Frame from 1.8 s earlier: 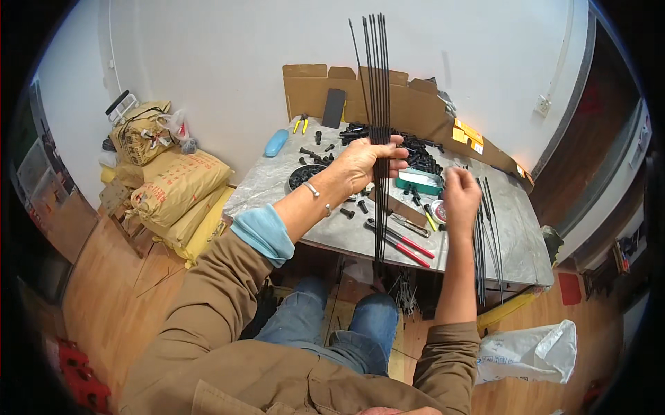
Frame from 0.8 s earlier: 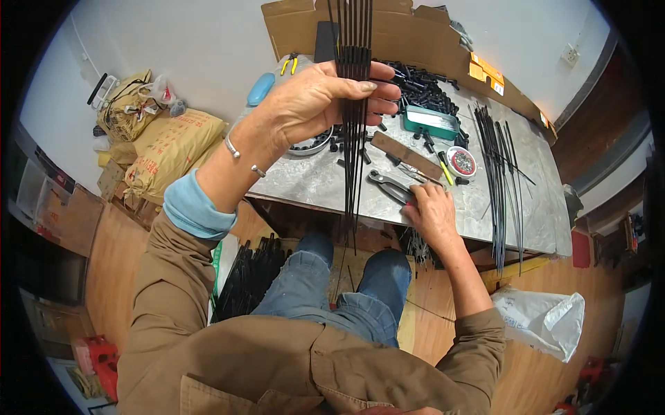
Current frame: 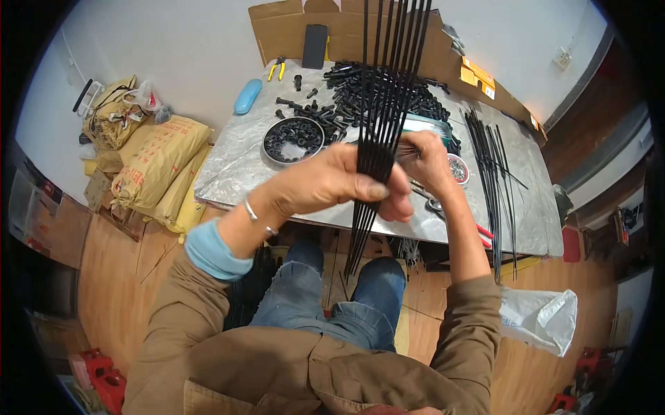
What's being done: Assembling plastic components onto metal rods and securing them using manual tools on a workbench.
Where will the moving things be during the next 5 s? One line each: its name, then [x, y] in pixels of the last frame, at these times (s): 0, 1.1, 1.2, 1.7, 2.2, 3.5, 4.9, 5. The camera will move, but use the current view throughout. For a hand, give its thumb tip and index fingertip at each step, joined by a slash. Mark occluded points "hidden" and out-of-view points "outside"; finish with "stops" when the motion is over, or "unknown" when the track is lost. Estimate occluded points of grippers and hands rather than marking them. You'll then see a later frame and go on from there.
bundle of black umbrella ribs: [378, 150] [388, 184] [387, 180] [386, 174] [391, 179] [394, 179] [397, 190] [396, 190]
thin metal wire: hidden hidden hidden [413, 123] [428, 112] [426, 162] [425, 169] [424, 169]
left hand: [387, 193]/[404, 190] [408, 171]/[415, 174] [408, 172]/[415, 175] [407, 172]/[416, 174] [410, 175]/[419, 175] [413, 174]/[422, 174] [418, 196]/[423, 180] [417, 197]/[422, 179]
right hand: [405, 158]/[399, 138] [392, 207]/[388, 196] [411, 169]/[406, 163] [417, 126]/[418, 123] [425, 112]/[427, 113] [434, 165]/[438, 163] [422, 174]/[437, 162] [421, 173]/[437, 162]

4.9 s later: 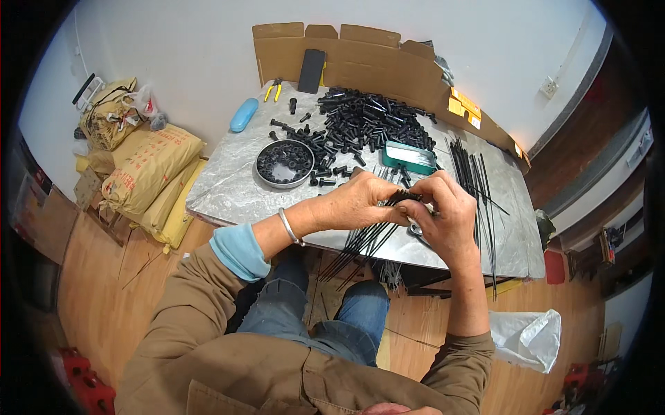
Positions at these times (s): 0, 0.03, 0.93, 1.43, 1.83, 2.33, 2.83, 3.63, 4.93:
bundle of black umbrella ribs: [382, 216] [382, 216] [383, 227] [374, 247] [374, 246] [366, 259] [365, 259] [365, 260] hidden
thin metal wire: hidden hidden hidden hidden hidden [413, 154] [402, 186] [399, 184] [396, 179]
left hand: [402, 222]/[407, 207] [401, 223]/[406, 206] [389, 249]/[394, 228] [376, 264]/[388, 225] [378, 264]/[385, 219] [371, 275]/[383, 230] stops
right hand: [406, 201]/[420, 191] [405, 201]/[420, 191] [394, 185]/[409, 186] [423, 162]/[419, 164] [393, 166]/[394, 166] [415, 153]/[418, 151] [407, 186]/[409, 184] [406, 186]/[406, 185] [403, 181]/[401, 177]

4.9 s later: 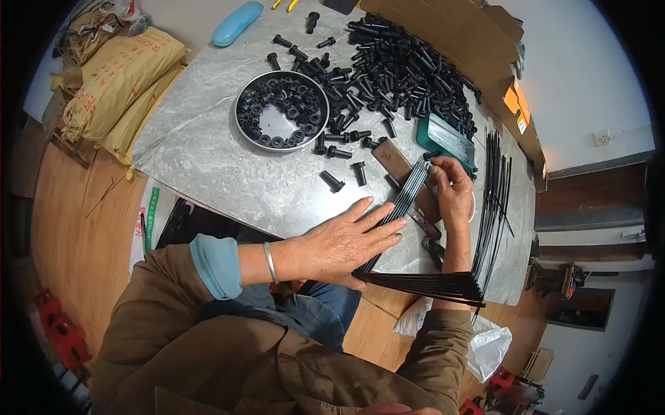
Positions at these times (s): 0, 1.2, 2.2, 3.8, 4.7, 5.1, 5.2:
bundle of black umbrella ribs: hidden [363, 273] [358, 275] [359, 276] [359, 277] [375, 253] [384, 256]
thin metal wire: hidden [440, 133] [437, 172] [424, 176] hidden hidden hidden
right hand: [433, 170]/[433, 164] [449, 138]/[451, 135] [444, 176]/[446, 175] [435, 173]/[432, 175] [451, 181]/[447, 165] [401, 212]/[398, 191] [402, 211]/[402, 190]

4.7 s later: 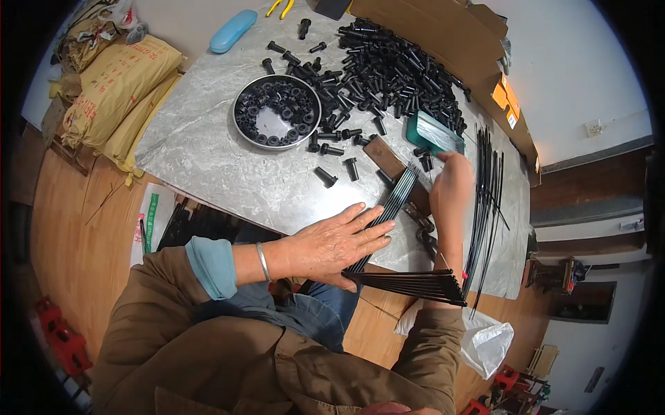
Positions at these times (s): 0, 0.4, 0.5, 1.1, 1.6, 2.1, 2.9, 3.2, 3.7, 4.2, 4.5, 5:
bundle of black umbrella ribs: [354, 270] [368, 246] [377, 247] [329, 307] [334, 294] [307, 253] [350, 344] [309, 337] [310, 343] [309, 340] [308, 342] [309, 332]
thin metal wire: hidden hidden hidden hidden hidden hidden [356, 320] [345, 295] [341, 297] [345, 295] [350, 301] [361, 300]
thin metal wire: hidden hidden hidden hidden hidden hidden [354, 312] [335, 283] [343, 295] [350, 290] [352, 295] [365, 294]
left hand: [353, 287]/[386, 239] [349, 286]/[384, 249] [359, 292]/[397, 265] [299, 319]/[303, 293] [299, 316]/[293, 317] [317, 292]/[320, 290] [358, 326]/[362, 330] [352, 304]/[354, 307] [349, 312]/[358, 288] [345, 306]/[351, 304] [346, 314]/[352, 307] [343, 310]/[356, 296]
right hand: [441, 174]/[436, 158] [393, 206]/[389, 186] [394, 204]/[392, 184] [330, 311]/[327, 313] [298, 370]/[289, 351] [272, 308]/[268, 292] [437, 314]/[398, 271] [457, 396]/[420, 386] [374, 308]/[372, 303] [378, 305]/[379, 305] [376, 309]/[373, 307] [326, 308]/[318, 294]

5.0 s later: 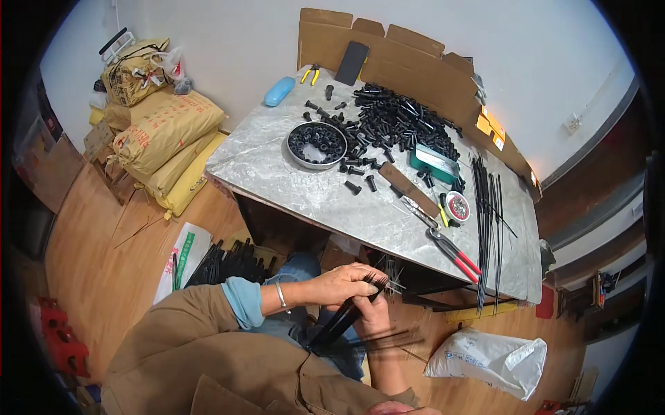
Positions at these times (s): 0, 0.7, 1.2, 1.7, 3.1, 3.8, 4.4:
bundle of black umbrella ribs: [341, 320] [359, 300] [364, 305] [357, 316] [336, 317] stops
thin metal wire: [387, 285] hidden hidden [397, 288] [372, 279] stops
thin metal wire: [390, 279] hidden hidden [397, 283] [376, 273] stops
long black plastic sleeve: hidden hidden hidden [390, 155] [344, 248] [341, 246] [340, 242]
left hand: [371, 291]/[383, 283] [404, 116]/[406, 114] [404, 119]/[404, 110] [382, 154]/[388, 151] [360, 249]/[359, 252] [361, 253]/[361, 250] [360, 250]/[361, 246]
right hand: [356, 295]/[349, 286] [369, 283]/[360, 282] [374, 288]/[364, 286] [375, 293]/[366, 287] [350, 288]/[345, 278] stops

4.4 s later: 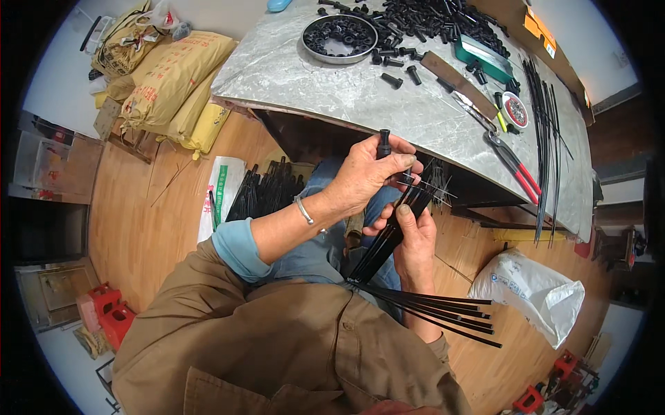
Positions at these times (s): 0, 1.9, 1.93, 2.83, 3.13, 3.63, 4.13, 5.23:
thin metal wire: [428, 194] [420, 185] stops
thin metal wire: [432, 188] [423, 181] stops
long black plastic sleeve: [383, 148] [379, 170] [379, 171] [377, 175] [380, 123] [419, 138] [424, 153] [425, 158]
left hand: [409, 158]/[410, 153] [400, 185]/[406, 178] [401, 185]/[406, 178] [404, 183]/[404, 182] [385, 103]/[406, 113] [434, 132]/[439, 146] [433, 150]/[439, 158] [415, 154]/[416, 153]
right hand: [402, 205]/[395, 196] [395, 205]/[383, 202] [396, 206]/[383, 202] [391, 198]/[398, 185] [392, 199]/[400, 183] [395, 200]/[401, 191] [396, 198]/[401, 190] [405, 197]/[406, 186]

